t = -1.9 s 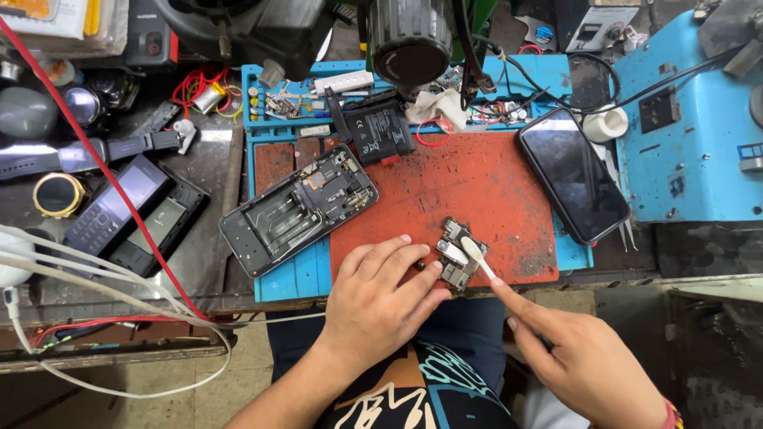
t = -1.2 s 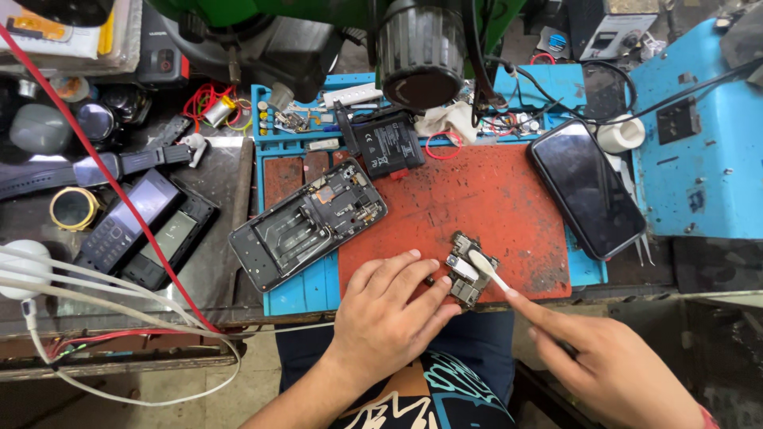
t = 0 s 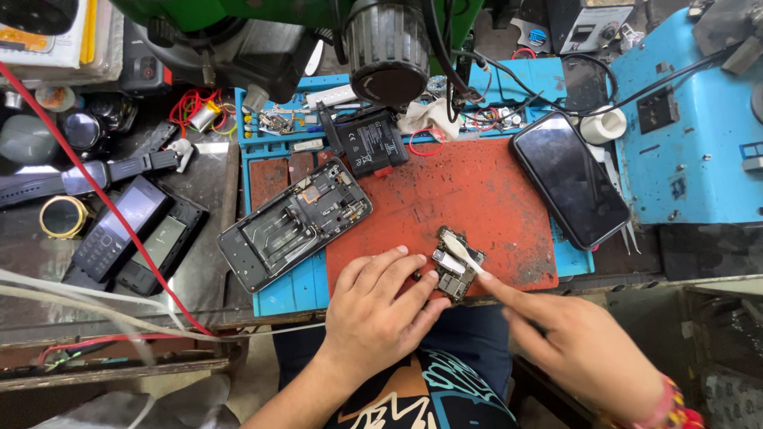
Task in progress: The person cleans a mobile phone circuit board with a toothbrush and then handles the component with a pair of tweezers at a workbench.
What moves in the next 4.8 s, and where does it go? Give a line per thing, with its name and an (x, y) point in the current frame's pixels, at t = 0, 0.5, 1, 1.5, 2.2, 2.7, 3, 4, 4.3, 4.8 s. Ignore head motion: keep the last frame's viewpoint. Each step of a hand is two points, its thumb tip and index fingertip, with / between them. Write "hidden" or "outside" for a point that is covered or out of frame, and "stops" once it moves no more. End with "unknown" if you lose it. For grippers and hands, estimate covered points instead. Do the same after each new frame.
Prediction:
white toothbrush: (477, 268) (489, 274) (486, 274) (488, 283) (491, 299) (503, 289) (492, 281) (487, 308) (489, 303) (498, 300)
left hand: (443, 304)/(431, 276) (441, 303)/(430, 274) (440, 303)/(429, 275) (440, 304)/(429, 274) (441, 304)/(430, 277) (441, 305)/(429, 277) (440, 305)/(430, 277) (452, 301)/(430, 242) (456, 302)/(446, 257) (458, 300)/(444, 271)
right hand: (512, 323)/(486, 278) (517, 325)/(491, 273) (516, 329)/(491, 273) (510, 344)/(494, 286) (516, 362)/(502, 305) (521, 350)/(505, 290) (504, 340)/(495, 281) (490, 361)/(494, 303) (495, 358)/(499, 301) (505, 349)/(505, 294)

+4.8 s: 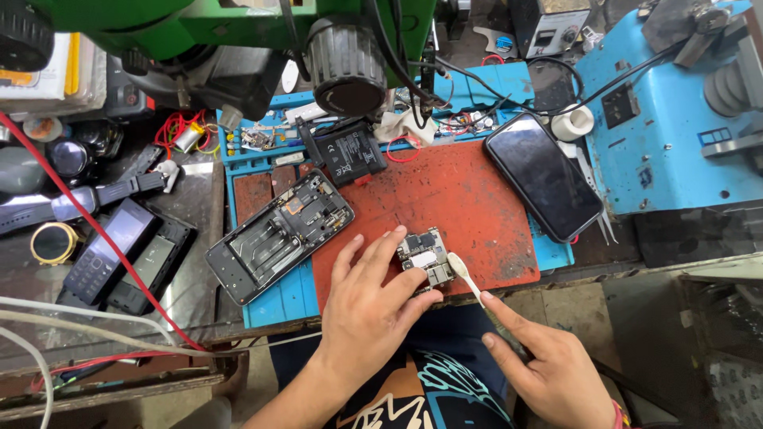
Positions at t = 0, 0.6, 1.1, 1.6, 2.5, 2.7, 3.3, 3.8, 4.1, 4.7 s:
white toothbrush: (479, 298) (481, 307) (463, 241) (447, 255) (436, 254) (444, 255) (482, 283) (467, 274) (467, 271) (470, 268)
phone circuit board: (426, 257) (425, 257) (424, 259) (417, 263) (411, 262) (415, 264) stops
left hand: (436, 300)/(420, 272) (435, 298)/(416, 265) (428, 304)/(408, 241) (424, 304)/(398, 235) (424, 304)/(399, 238) (427, 303)/(397, 235) (425, 308)/(389, 228) stops
right hand: (489, 345)/(486, 291) (489, 343)/(487, 289) (437, 280)/(469, 210) (422, 275)/(437, 220) (422, 273)/(430, 254) (446, 278)/(451, 243) (495, 312)/(490, 278) (495, 306)/(468, 265) (493, 301)/(467, 263) (499, 294)/(472, 259)

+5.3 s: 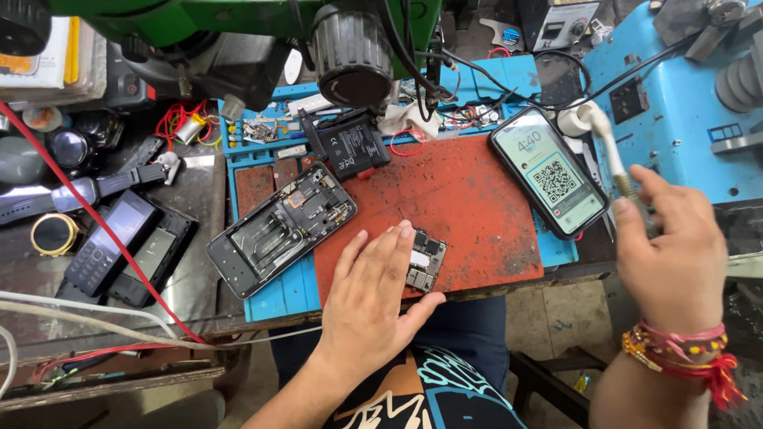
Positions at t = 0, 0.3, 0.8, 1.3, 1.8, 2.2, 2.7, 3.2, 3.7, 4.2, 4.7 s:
white toothbrush: (622, 184) (587, 205) (576, 201) (475, 278) (457, 272) (466, 278) (445, 263) (441, 261) (448, 263) (463, 274) (474, 188)
smartphone in black case: (548, 172) (547, 171) (564, 167) stops
left hand: (441, 300)/(407, 226) (440, 299)/(409, 227) (440, 298)/(407, 227) (432, 298)/(404, 226) (439, 295)/(404, 224) (440, 291)/(399, 217) (441, 291)/(401, 217) (441, 291)/(396, 218) (440, 292)/(389, 217) (434, 289)/(392, 218) (411, 284)/(410, 221)
right hand: (622, 202)/(637, 170) (550, 232)/(609, 173) (560, 216)/(595, 178) (494, 319)/(474, 265) (476, 320)/(458, 269) (493, 326)/(472, 282) (473, 309)/(446, 260) (469, 305)/(444, 260) (476, 308)/(454, 264) (489, 324)/(467, 273) (614, 217)/(652, 181)

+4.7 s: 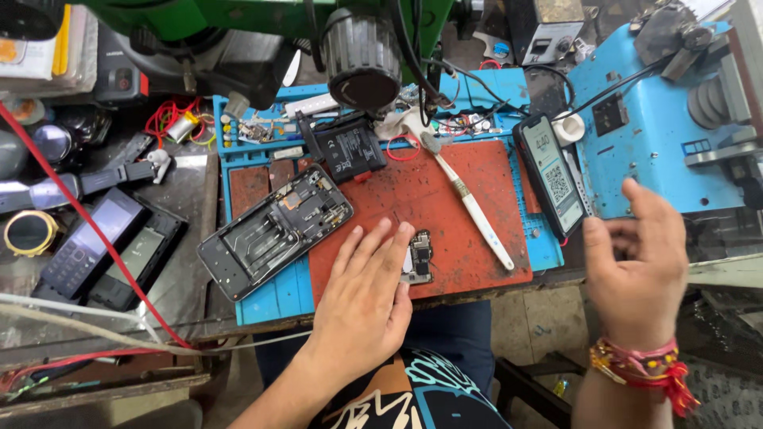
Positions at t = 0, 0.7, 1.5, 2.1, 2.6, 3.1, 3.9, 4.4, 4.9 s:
metal tweezers: (581, 191) (584, 216) (577, 275) (453, 265) (453, 259) stops
left hand: (402, 286)/(403, 223) (417, 287)/(397, 219) (423, 290)/(399, 223) stops
right hand: (593, 221)/(628, 188) (594, 259)/(609, 241) (570, 285)/(594, 272) (438, 263)/(460, 264) (439, 259)/(461, 261) stops

